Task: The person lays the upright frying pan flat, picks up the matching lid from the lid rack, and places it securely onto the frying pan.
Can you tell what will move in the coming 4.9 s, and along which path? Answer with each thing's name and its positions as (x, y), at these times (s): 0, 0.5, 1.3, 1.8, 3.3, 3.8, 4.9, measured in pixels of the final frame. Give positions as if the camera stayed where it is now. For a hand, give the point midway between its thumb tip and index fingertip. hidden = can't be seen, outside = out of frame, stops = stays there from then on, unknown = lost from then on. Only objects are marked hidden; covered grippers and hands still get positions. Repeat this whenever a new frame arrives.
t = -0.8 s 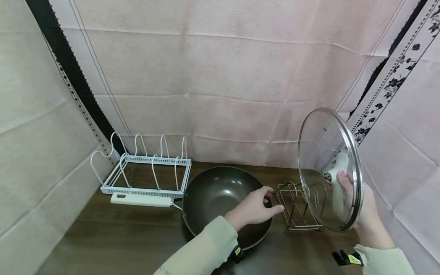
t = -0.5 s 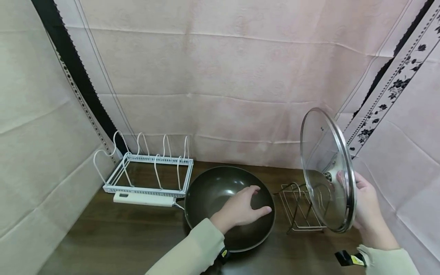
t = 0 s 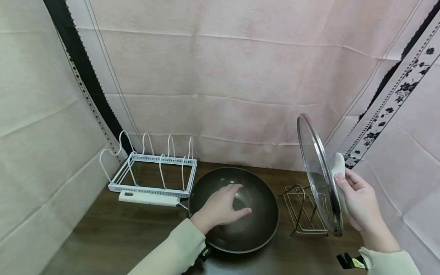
glass lid with white handle: (321, 175) (313, 180) (294, 185) (286, 189) (276, 194) (266, 198) (249, 210)
left hand: (245, 197) (218, 193) (187, 199) (181, 204) stops
right hand: (335, 171) (328, 171) (312, 173) (303, 176) (288, 180) (277, 183) (255, 193)

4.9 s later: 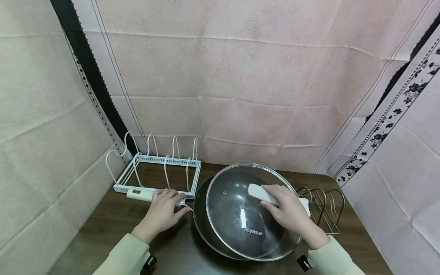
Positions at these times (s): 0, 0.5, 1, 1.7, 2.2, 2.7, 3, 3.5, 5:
glass lid with white handle: (254, 212) (249, 215) (246, 216) (242, 215) (240, 213) (238, 214) (238, 214) (238, 214) hidden
right hand: (260, 195) (254, 197) (251, 198) (247, 196) (245, 195) stops

